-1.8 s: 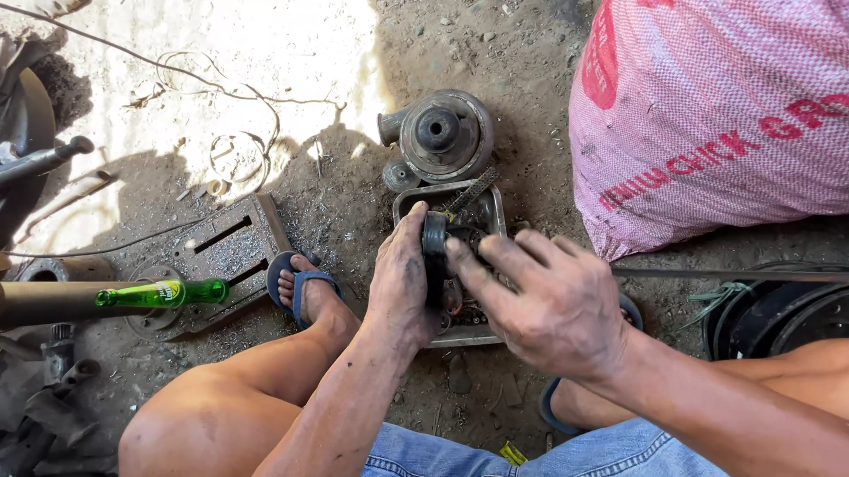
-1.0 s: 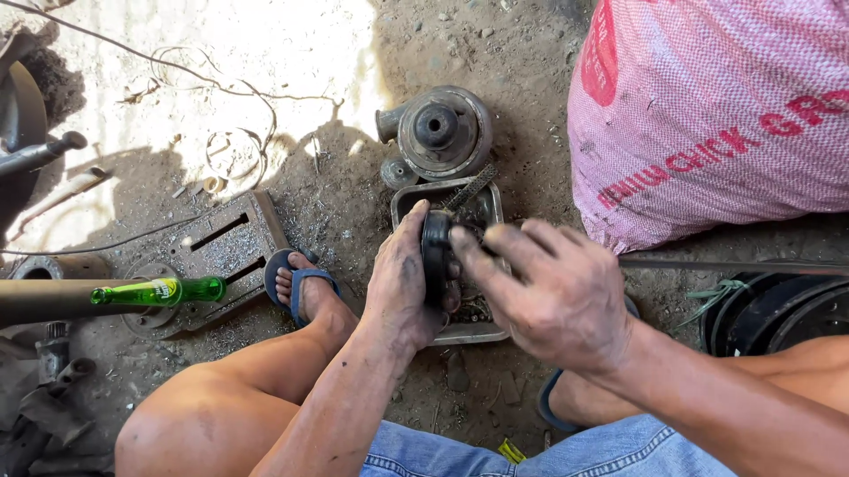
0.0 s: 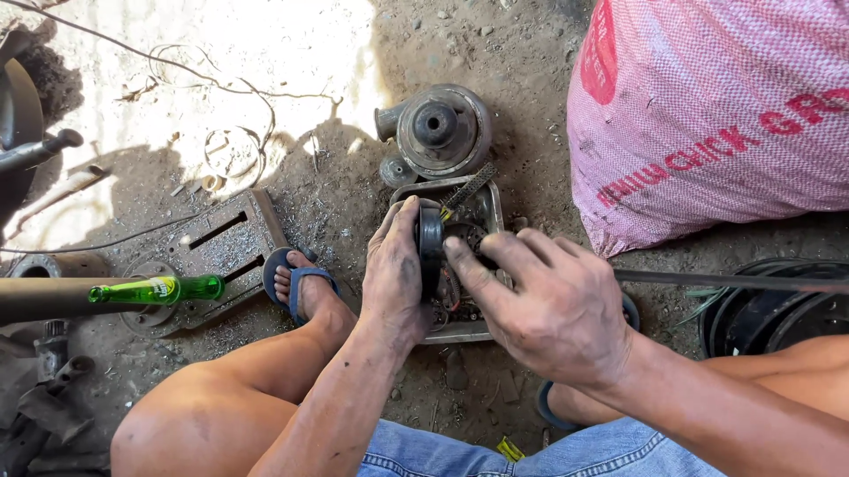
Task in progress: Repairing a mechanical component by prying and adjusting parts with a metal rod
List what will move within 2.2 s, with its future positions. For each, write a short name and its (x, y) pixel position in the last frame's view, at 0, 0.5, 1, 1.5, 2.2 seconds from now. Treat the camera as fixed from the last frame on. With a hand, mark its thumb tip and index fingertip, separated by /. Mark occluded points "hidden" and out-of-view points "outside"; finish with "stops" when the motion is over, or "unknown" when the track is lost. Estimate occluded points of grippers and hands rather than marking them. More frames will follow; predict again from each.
black round pulley-like part: (430, 248) (458, 255) (507, 297) (504, 287) (483, 270)
long thin metal hacksaw blade: (653, 277) (756, 247) (810, 224) (775, 242) (742, 270)
left hand: (417, 200)/(427, 216) (416, 210)/(468, 211) (497, 351)/(544, 251) (484, 333)/(521, 236) (446, 234)/(492, 256)
right hand: (473, 268)/(450, 240) (565, 226)/(542, 189) (603, 180)/(591, 149) (582, 220)/(558, 193) (546, 235)/(534, 210)

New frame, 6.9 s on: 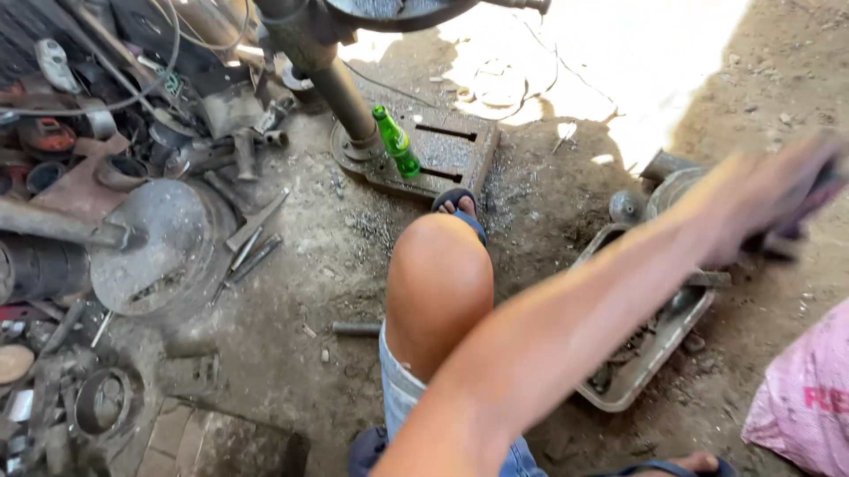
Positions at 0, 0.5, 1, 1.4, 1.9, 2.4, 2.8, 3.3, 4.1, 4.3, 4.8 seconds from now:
black round pulley-like part: (796, 212) hidden hidden hidden hidden (711, 326) (733, 325) (731, 332) (731, 322) (727, 316) hidden
left hand: (832, 175)/(822, 192) (800, 270)/(744, 258) (715, 461)/(730, 476) (734, 464)/outside (513, 325)/(528, 303) (746, 303)/(743, 309) (732, 291)/(776, 307) (733, 300)/(781, 311) (729, 287)/(773, 302) (726, 280)/(768, 298) (582, 267)/(580, 281)

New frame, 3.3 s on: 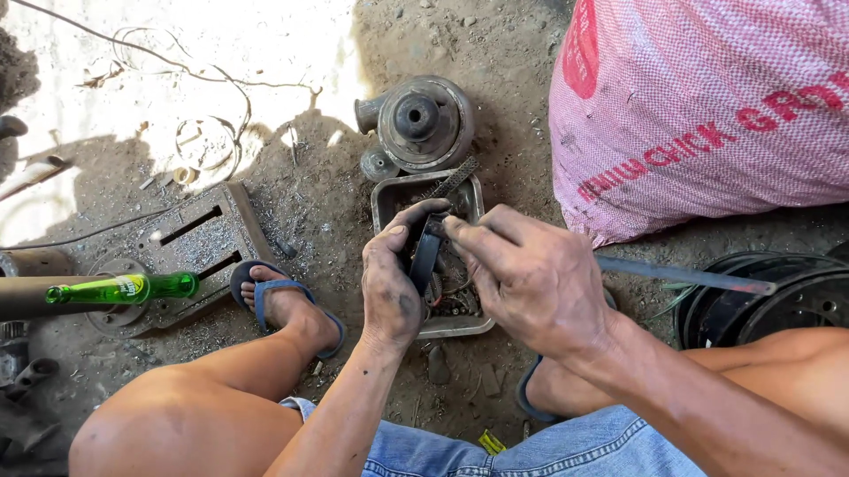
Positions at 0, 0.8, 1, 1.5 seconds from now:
black round pulley-like part: (424, 256) (424, 244) (426, 236) hidden
left hand: (400, 233)/(443, 206) (397, 220)/(436, 201) (400, 211)/(437, 198) (353, 259)/(368, 267)
right hand: (459, 241)/(446, 225) (467, 230)/(444, 217) (464, 254)/(436, 234) (422, 228)/(419, 225)

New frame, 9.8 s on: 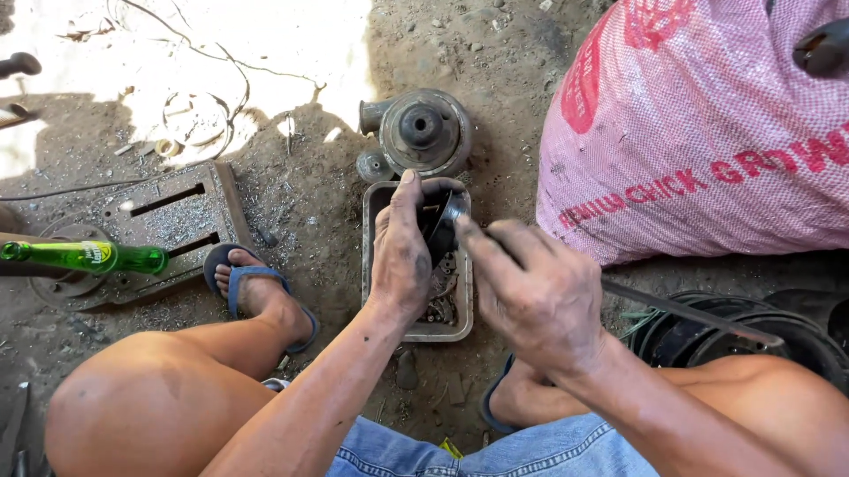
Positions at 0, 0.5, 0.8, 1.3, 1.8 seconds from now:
long thin metal hacksaw blade: (618, 289) (623, 288) (615, 285) (614, 279) (606, 274)
left hand: (404, 176)/(462, 188) (403, 181)/(449, 188) stops

